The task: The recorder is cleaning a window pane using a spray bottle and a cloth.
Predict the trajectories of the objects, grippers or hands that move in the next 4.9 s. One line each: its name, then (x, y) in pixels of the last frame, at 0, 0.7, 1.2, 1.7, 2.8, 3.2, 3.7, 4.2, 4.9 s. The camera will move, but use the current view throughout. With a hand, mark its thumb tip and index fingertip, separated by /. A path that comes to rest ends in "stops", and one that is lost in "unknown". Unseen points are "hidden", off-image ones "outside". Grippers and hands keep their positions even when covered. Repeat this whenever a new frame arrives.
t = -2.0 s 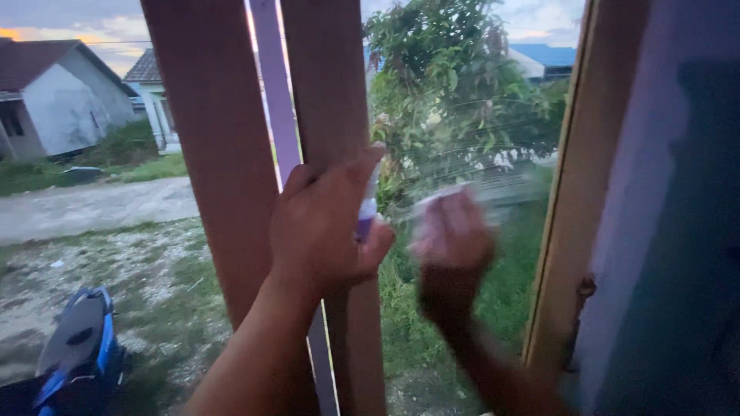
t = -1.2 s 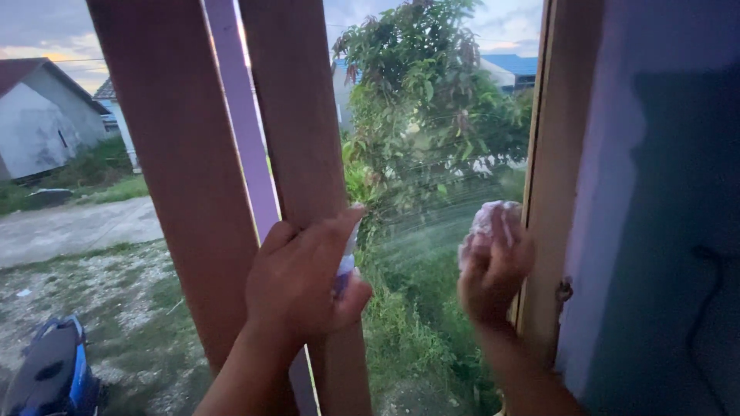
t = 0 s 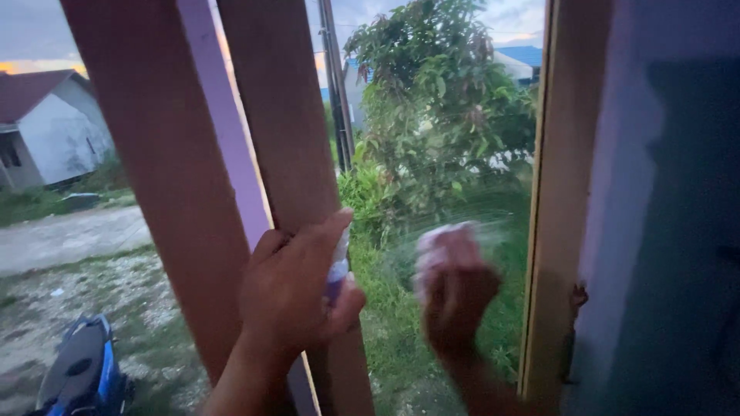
pale pink cloth: (442, 250) (505, 242) (373, 237) (498, 194) (500, 178) (367, 196) (504, 165) (396, 183) (504, 144)
right hand: (433, 265)/(438, 240) (497, 257)/(513, 224) (370, 276)/(377, 238) (501, 191)/(513, 161) (504, 173)/(510, 152) (364, 210)/(369, 192) (499, 155)/(504, 134) (390, 194)/(397, 189) (503, 127)/(514, 104)

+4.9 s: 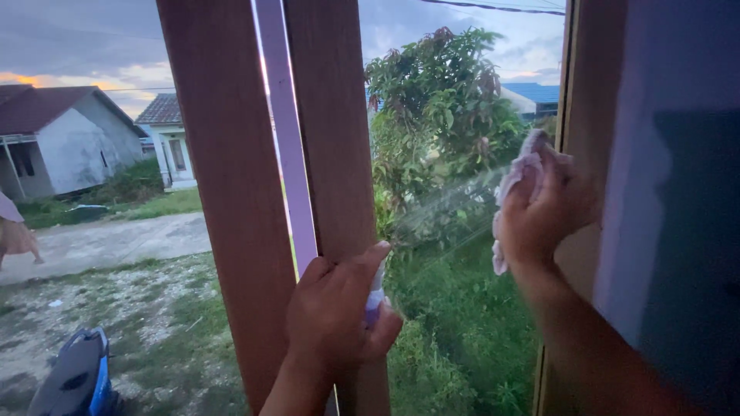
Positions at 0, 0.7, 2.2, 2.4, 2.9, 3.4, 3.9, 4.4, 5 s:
small spray bottle with purple liquid: (375, 298) (379, 300) (346, 209) (343, 212) (344, 214) (395, 168) (423, 152) (407, 156) (325, 169)
pale pink cloth: (524, 183) (509, 162) (484, 188) (402, 174) (430, 160) (506, 188) (511, 184) (508, 184) (484, 115)
left hand: (383, 304)/(381, 245) (382, 307)/(386, 246) (361, 210)/(354, 148) (362, 213)/(346, 152) (367, 214)/(340, 156) (406, 164)/(393, 113) (433, 164)/(429, 96) (418, 162)/(415, 98) (342, 177)/(330, 110)
right hand: (524, 167)/(535, 146) (497, 151)/(509, 131) (477, 173)/(489, 153) (389, 183)/(394, 163) (415, 175)/(425, 149) (500, 186)/(513, 157) (503, 187)/(515, 165) (500, 190)/(511, 165) (464, 118)/(476, 115)

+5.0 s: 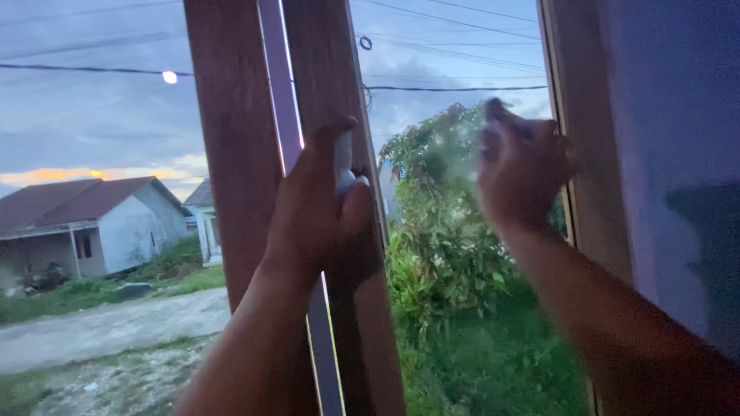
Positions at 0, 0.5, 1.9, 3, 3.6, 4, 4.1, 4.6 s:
small spray bottle with purple liquid: (345, 179) (336, 174) (346, 181) (346, 183) (345, 185) (345, 185) (347, 187) (393, 142)
pale pink cloth: (497, 132) (447, 136) (462, 118) (383, 116) (535, 105) (448, 121) (415, 137) (467, 117)
left hand: (361, 186)/(348, 125) (352, 179)/(326, 118) (358, 188)/(344, 128) (359, 188)/(340, 128) (358, 190)/(343, 126) (361, 191)/(331, 126) (364, 194)/(324, 128) (401, 152)/(383, 87)
right hand: (477, 136)/(489, 133) (438, 153)/(438, 125) (443, 134)/(444, 100) (371, 145)/(370, 112) (523, 122)/(528, 87) (431, 138)/(422, 113) (400, 148)/(395, 132) (447, 145)/(445, 109)

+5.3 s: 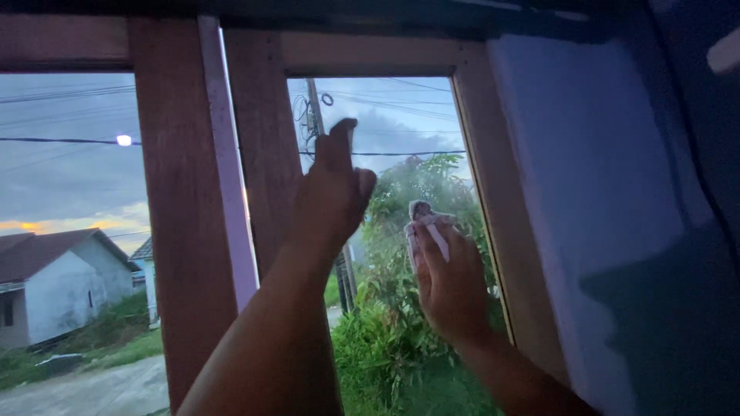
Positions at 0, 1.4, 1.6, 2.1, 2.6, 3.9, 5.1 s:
small spray bottle with purple liquid: (353, 166) (282, 193) (272, 186) (285, 196) (267, 141) (284, 168) (273, 158)
pale pink cloth: (427, 228) (323, 185) (381, 169) (393, 136) (393, 107) (371, 97) (332, 119)
left hand: (367, 173)/(350, 122) (299, 195)/(277, 137) (290, 195)/(263, 131) (300, 207)/(273, 140) (289, 153)/(264, 96) (302, 173)/(272, 103) (290, 159)/(269, 101)
right hand: (419, 257)/(417, 221) (319, 216)/(317, 182) (374, 183)/(365, 162) (378, 153)/(375, 131) (389, 143)/(379, 114) (356, 117)/(362, 114) (327, 144)/(324, 126)

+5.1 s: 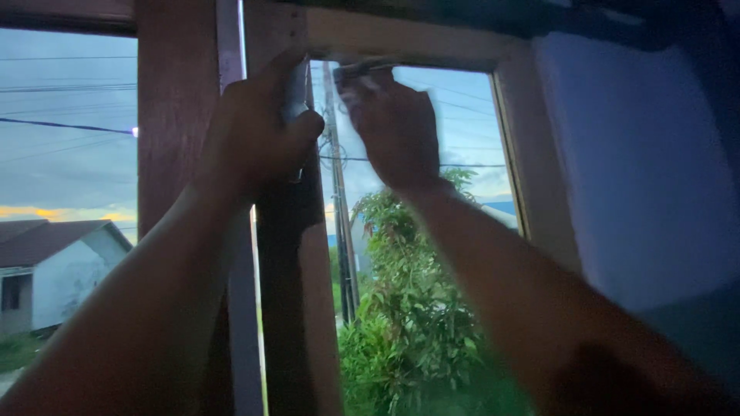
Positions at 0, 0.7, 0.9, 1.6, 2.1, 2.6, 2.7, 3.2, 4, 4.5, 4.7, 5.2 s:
small spray bottle with purple liquid: (297, 113) (301, 114) (299, 114) (304, 110) (295, 109) (301, 125) (297, 128) (308, 137) (321, 147) (314, 182) (315, 187) (311, 190)
pale pink cloth: (361, 81) (347, 75) (334, 71) (449, 64) (392, 58) (484, 120) (488, 160) (457, 88) (461, 147) (471, 190) (435, 97) (395, 83)
left hand: (315, 114)/(299, 54) (320, 118)/(297, 53) (315, 123)/(303, 64) (321, 121)/(296, 49) (317, 119)/(300, 51) (321, 132)/(299, 76) (318, 134)/(296, 78) (327, 143)/(303, 77) (340, 155)/(322, 83) (334, 191)/(318, 118) (330, 194)/(318, 123) (327, 196)/(317, 124)
right hand: (353, 107)/(352, 88) (343, 104)/(340, 80) (328, 109)/(325, 84) (430, 78)/(424, 65) (380, 81)/(378, 72) (475, 145)/(472, 123) (479, 180)/(476, 160) (451, 95)/(451, 80) (451, 172)/(441, 142) (460, 206)/(453, 177) (420, 119)/(423, 93) (389, 110)/(384, 87)

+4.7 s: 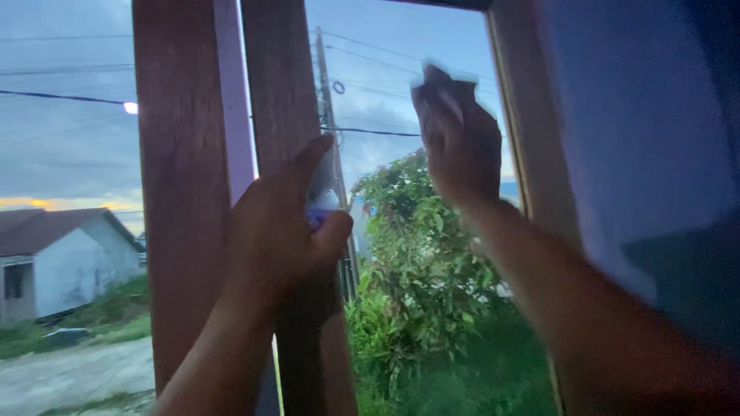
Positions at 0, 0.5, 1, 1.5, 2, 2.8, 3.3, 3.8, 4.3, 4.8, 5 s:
small spray bottle with purple liquid: (323, 205) (319, 209) (331, 219) (335, 224) (333, 231) (336, 274) (334, 306) (335, 310) (329, 304) (335, 315) (339, 317)
pale pink cloth: (441, 96) (400, 86) (411, 205) (403, 156) (354, 58) (380, 243) (383, 234) (349, 73) (373, 288) (381, 240) (375, 98)
left hand: (338, 212)/(321, 136) (335, 214)/(321, 140) (351, 225)/(331, 143) (352, 234)/(335, 154) (351, 240)/(335, 162) (353, 283)/(339, 209) (348, 316)/(348, 240) (352, 328)/(344, 246) (349, 322)/(336, 237) (348, 326)/(343, 245) (352, 331)/(345, 246)
right hand: (426, 120)/(428, 92) (393, 114)/(388, 90) (404, 244)/(398, 212) (393, 183)/(391, 155) (348, 93)/(345, 64) (374, 283)/(369, 251) (374, 258)/(375, 233) (339, 117)/(338, 83) (369, 340)/(372, 293) (366, 261)/(367, 232) (360, 140)/(357, 108)

